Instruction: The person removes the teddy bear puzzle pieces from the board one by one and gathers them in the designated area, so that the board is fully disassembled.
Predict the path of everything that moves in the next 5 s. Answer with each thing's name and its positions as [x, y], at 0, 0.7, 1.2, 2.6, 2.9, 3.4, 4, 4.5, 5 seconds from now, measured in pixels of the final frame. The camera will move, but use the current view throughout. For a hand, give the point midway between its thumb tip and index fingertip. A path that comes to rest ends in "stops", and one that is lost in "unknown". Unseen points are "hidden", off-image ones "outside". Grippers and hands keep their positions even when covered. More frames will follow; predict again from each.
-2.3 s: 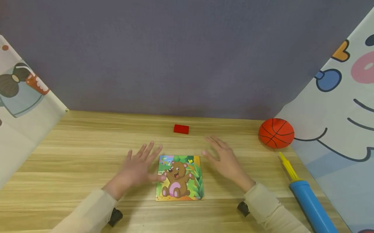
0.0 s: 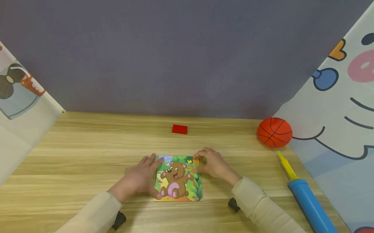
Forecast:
teddy bear puzzle board: [178, 178] [168, 174] [163, 173] stops
corner puzzle piece with yellow butterfly: [190, 162] [180, 159] [176, 158] [173, 156] [175, 155] [184, 154] [197, 155] stops
puzzle piece with bear paw: [191, 175] [181, 171] [176, 170] stops
corner puzzle piece with green leaves: [192, 190] [182, 185] [177, 184] stops
puzzle piece with bear forehead and ears: [178, 164] [169, 160] [164, 159] stops
left hand: [162, 179] [152, 175] [148, 174] [145, 174] [144, 173] unknown
right hand: [194, 167] [184, 162] [180, 161] [177, 159] [178, 157] [188, 155] [202, 155] stops

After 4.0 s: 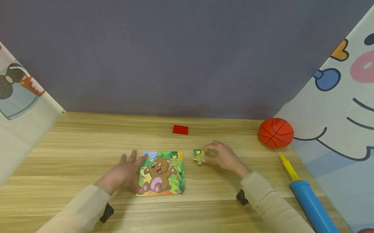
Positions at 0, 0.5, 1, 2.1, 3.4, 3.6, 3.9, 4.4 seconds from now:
right hand: [203, 156] [206, 158] [205, 157] [191, 163] [178, 174] stops

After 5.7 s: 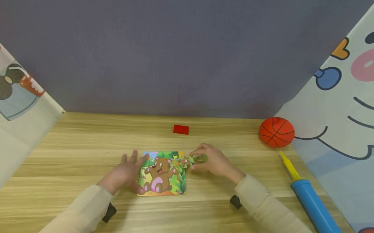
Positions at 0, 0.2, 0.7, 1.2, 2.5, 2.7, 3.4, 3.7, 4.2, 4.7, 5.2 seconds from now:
puzzle piece with bear paw: [186, 162] [193, 159] [209, 155] [220, 155] stops
right hand: [191, 163] [197, 161] [214, 156] [225, 155] [226, 158] [225, 157] [211, 160] [200, 165] [185, 172] [176, 180] [175, 184]

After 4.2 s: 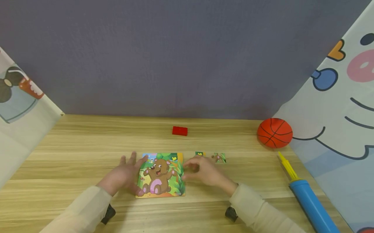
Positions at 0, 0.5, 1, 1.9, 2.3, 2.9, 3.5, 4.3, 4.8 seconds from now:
corner puzzle piece with green leaves: [175, 186] [175, 186] [175, 186] [174, 184] [175, 182] [181, 175] [195, 166] [222, 158] [233, 157]
right hand: [183, 174] [175, 181] [174, 185] [177, 189] [177, 186] [184, 178] [198, 170] [227, 160] [239, 159]

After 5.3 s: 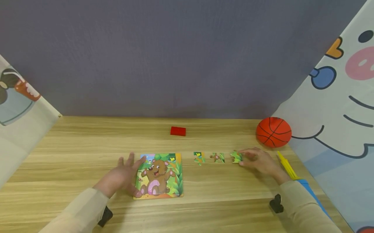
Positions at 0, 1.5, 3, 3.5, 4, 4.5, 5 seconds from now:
right hand: [241, 159] [222, 154] [170, 164] [167, 166] [164, 163] stops

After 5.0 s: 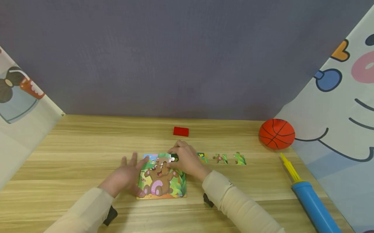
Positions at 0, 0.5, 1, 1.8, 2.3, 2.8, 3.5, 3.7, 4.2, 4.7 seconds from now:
puzzle piece with bear forehead and ears: [165, 160] [171, 158] [182, 160] [202, 169] [206, 175] stops
right hand: [168, 161] [175, 158] [187, 161] [207, 170] [211, 176] [209, 177] [209, 177] [209, 177] [209, 170] [191, 165]

